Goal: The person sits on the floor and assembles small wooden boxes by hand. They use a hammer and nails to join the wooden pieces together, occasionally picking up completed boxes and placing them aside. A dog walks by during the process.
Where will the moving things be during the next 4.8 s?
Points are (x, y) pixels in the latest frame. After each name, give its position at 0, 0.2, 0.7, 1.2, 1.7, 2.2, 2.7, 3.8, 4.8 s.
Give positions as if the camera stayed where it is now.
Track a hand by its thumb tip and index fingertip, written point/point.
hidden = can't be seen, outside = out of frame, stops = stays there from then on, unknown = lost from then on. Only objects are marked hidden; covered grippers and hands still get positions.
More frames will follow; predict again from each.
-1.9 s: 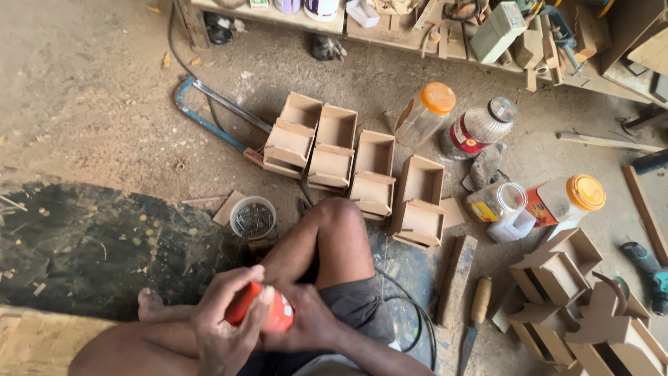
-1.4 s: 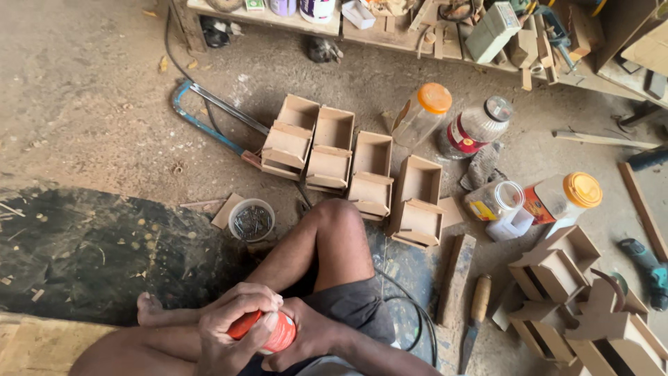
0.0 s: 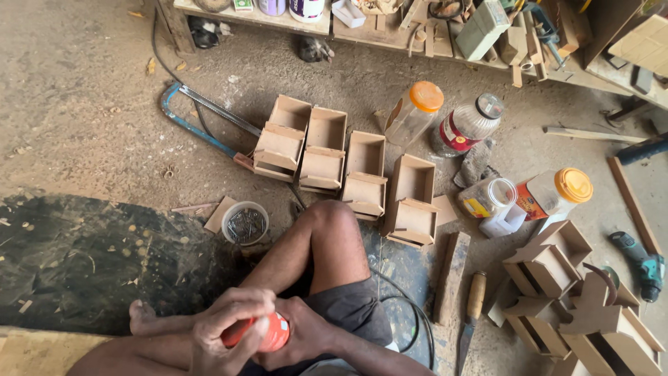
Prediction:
small jar with red lid: (261, 331) (259, 320) (264, 331) (263, 328) (262, 317) (354, 282) (427, 274) (423, 280) (423, 280)
left hand: (265, 319)/(268, 307) (260, 297)/(253, 285) (268, 327)/(272, 305) (264, 314)/(263, 305) (281, 321)/(244, 267) (251, 303)/(244, 279) (237, 309)/(231, 298) (250, 318)/(248, 304) (261, 260)/(241, 247)
right hand: (259, 356)/(252, 327) (253, 346)/(253, 300) (263, 368)/(254, 339) (264, 355)/(253, 314) (265, 352)/(260, 304) (331, 309)/(337, 275) (404, 281)/(422, 267) (405, 296)/(423, 287) (400, 283)/(403, 274)

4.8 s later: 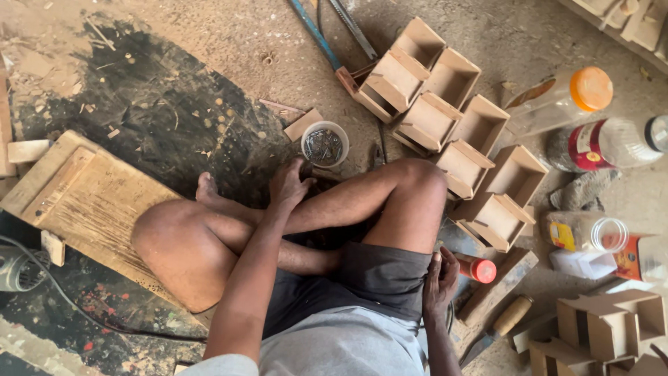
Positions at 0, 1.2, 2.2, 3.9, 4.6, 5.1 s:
left hand: (316, 177)/(303, 156) (287, 119)/(289, 100) (306, 149)/(294, 126) (184, 220)/(178, 229) (196, 312)/(174, 316) (201, 336)/(177, 336)
right hand: (437, 257)/(442, 250) (447, 265)/(451, 257) (447, 264)/(446, 254) (431, 221)/(435, 210) (417, 200)/(422, 186) (395, 188)/(401, 169)

